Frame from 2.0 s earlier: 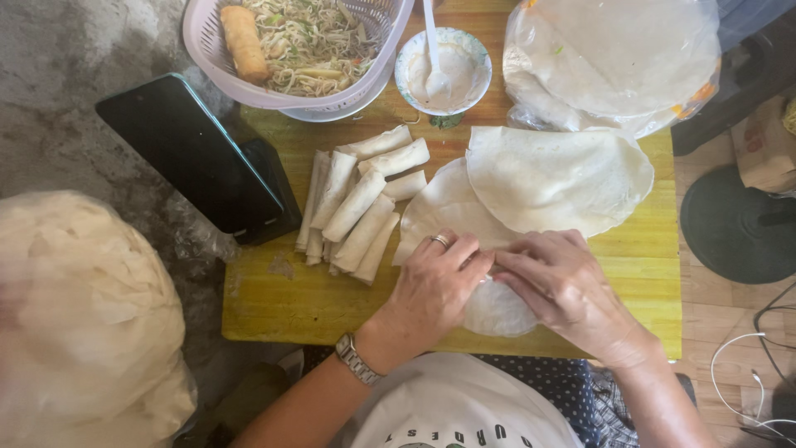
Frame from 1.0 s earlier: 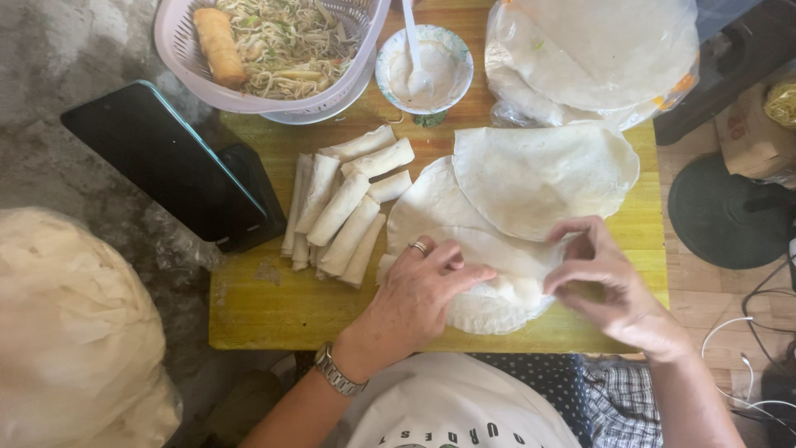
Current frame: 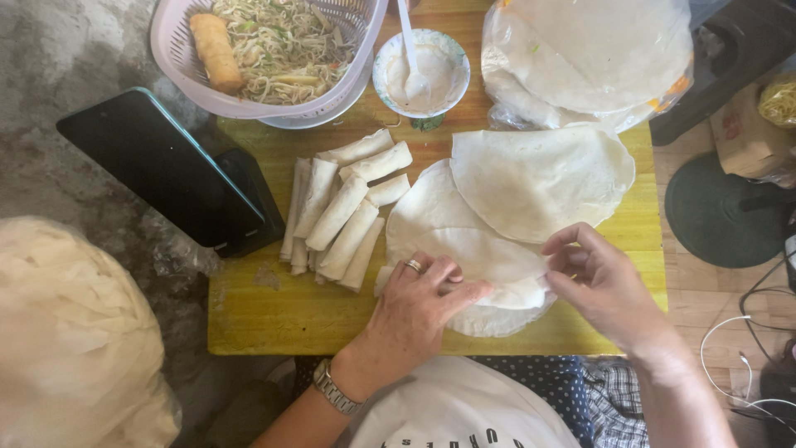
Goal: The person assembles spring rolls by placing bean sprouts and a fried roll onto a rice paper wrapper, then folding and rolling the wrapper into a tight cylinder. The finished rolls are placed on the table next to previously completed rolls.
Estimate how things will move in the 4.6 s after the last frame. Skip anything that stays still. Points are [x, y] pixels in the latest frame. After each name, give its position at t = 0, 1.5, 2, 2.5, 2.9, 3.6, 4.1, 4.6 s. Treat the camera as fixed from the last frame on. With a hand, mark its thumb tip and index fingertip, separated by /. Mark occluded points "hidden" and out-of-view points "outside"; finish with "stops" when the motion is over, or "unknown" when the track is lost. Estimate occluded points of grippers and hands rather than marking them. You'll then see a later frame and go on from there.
white spring roll: [488, 289] [466, 279] [444, 281] [446, 284] [463, 274] [458, 271] stops
left hand: [445, 297]/[488, 285] [454, 283]/[457, 263] [410, 294]/[411, 259] [415, 291]/[421, 278] [455, 310]/[455, 302] [436, 295]/[447, 271] [430, 285]/[451, 270] [444, 291]/[449, 264]
right hand: [543, 277]/[542, 256] [505, 307]/[502, 279] [485, 303]/[478, 279] [485, 305]/[477, 280] [481, 307]/[467, 274] [493, 308]/[458, 270] [492, 314]/[468, 272] [493, 300]/[467, 264]

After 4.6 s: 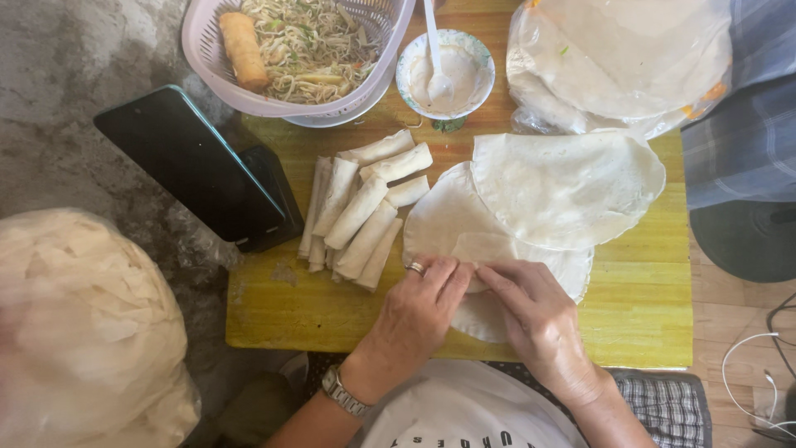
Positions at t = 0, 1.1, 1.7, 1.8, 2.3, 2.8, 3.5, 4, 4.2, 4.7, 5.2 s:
white spring roll: [479, 271] [470, 272] [468, 277] [467, 277] [473, 269] [473, 270] [468, 275] [465, 274] stops
left hand: [460, 295]/[466, 268] [438, 221]/[462, 187] [432, 137]/[441, 106] [426, 137]/[445, 98] [455, 265]/[485, 258] [454, 261]/[472, 265] [442, 199]/[475, 183] [426, 137]/[441, 92] [422, 181]/[452, 159] [436, 268]/[477, 262] [428, 269]/[456, 260]
right hand: [508, 306]/[484, 269] [505, 323]/[475, 269] [496, 324]/[473, 274] [497, 323]/[472, 272] [492, 318]/[474, 275] [490, 324]/[473, 274] [494, 323]/[473, 274] [495, 329]/[473, 275] [495, 323]/[472, 274] [495, 329]/[474, 275] [494, 323]/[467, 264]

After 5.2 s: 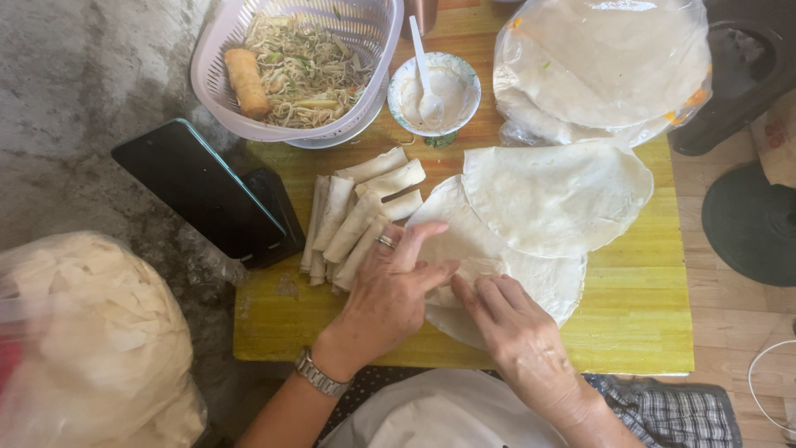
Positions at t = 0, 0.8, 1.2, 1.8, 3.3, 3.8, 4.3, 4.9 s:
white spring roll: [458, 284] [473, 283] [476, 288] [474, 276] [475, 262] [516, 263] [536, 265] [530, 273]
left hand: [426, 280]/[452, 270] [449, 306]/[461, 288] [459, 291]/[463, 281] [458, 278]/[461, 268] [476, 274]/[462, 227] [434, 192]/[434, 150] [427, 150]/[435, 121] [470, 267]/[511, 239]
right hand: [494, 332]/[464, 274] [506, 320]/[479, 283] [491, 290]/[483, 271] [495, 288]/[486, 265] [490, 287]/[480, 242] [503, 276]/[509, 237] [511, 279]/[520, 238] [505, 280]/[507, 245]

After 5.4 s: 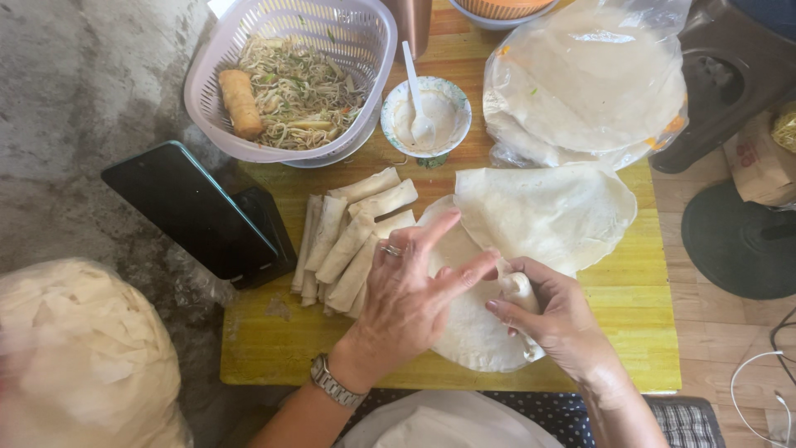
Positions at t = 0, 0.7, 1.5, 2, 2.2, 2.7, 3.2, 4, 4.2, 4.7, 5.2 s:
white spring roll: [522, 309] [501, 294] [470, 301] [476, 310] [473, 312] [344, 207] [335, 224] stops
round rice paper wrapper: [546, 217] [546, 217] [546, 217] [546, 217] [546, 217] [546, 217] [546, 212] [562, 204] [572, 205] [517, 279] [486, 274]
left hand: [450, 279]/[493, 259] [510, 325]/[472, 253] [469, 315]/[430, 247] [474, 323]/[434, 256] [473, 321]/[436, 257] [333, 238]/[320, 185] [376, 251]/[372, 217] [428, 256]/[429, 225] [436, 249]/[442, 215] [446, 197]/[470, 184] [446, 218]/[457, 157]
right hand: [490, 307]/[487, 276] [495, 278]/[500, 242] [486, 298]/[484, 264] [485, 296]/[491, 259] [481, 299]/[482, 257] [481, 313]/[490, 264] [516, 273]/[512, 254] [590, 242]/[579, 229] [608, 233]/[606, 211] [489, 348]/[456, 315] [481, 360]/[468, 323]

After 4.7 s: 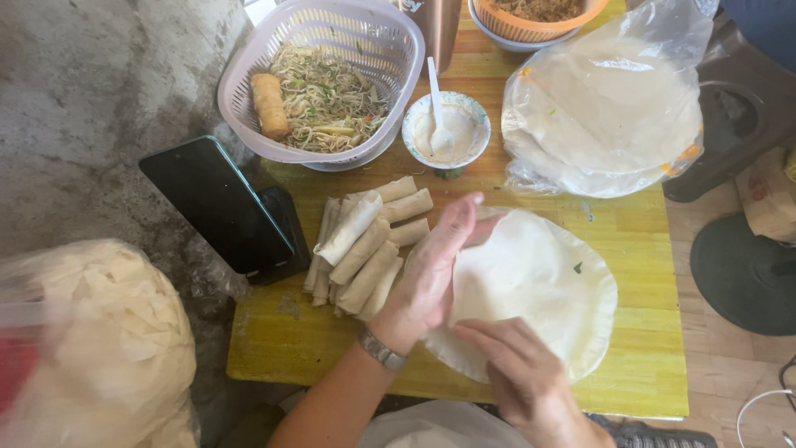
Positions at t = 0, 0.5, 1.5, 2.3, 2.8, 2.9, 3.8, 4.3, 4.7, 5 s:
round rice paper wrapper: [529, 292] [497, 285] stops
handful of bean sprouts: hidden hidden hidden hidden [351, 111] [343, 97] [349, 49] [429, 187] [498, 305] [493, 306]
left hand: [462, 208]/[485, 198] [458, 230]/[474, 170] [346, 114]/[330, 87] [344, 128]/[328, 104] [346, 100]/[342, 94] [348, 87]/[339, 75] [366, 16]/[346, 42] [503, 302]/[509, 294] [484, 298]/[490, 294] [466, 315]/[485, 296]
right hand: [495, 362]/[464, 325] [485, 374]/[475, 335] [484, 368]/[476, 332] [485, 368]/[477, 331] [485, 367]/[478, 331] [483, 366]/[477, 329] [505, 365]/[493, 339] [535, 344]/[533, 328] [498, 340]/[505, 263] [483, 323]/[486, 273]

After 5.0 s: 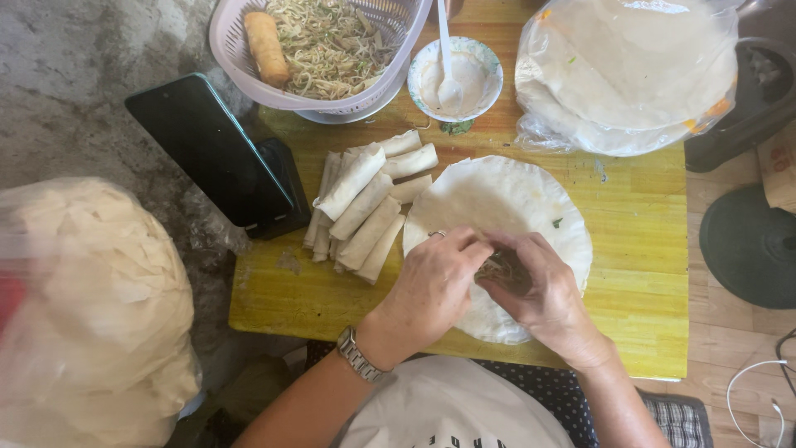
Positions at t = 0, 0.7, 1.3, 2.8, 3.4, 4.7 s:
handful of bean sprouts: [495, 266] [496, 267] [495, 266] [499, 267] [510, 248] hidden
left hand: [468, 275]/[488, 256] [466, 270]/[486, 254] [463, 268]/[484, 246] [499, 303]/[484, 269] [489, 229]/[484, 225] [480, 260]/[488, 239]
right hand: [485, 284]/[490, 234] [510, 283]/[515, 245] [510, 286]/[508, 244] [532, 288]/[535, 276] [512, 303]/[492, 269] [507, 269]/[503, 240]

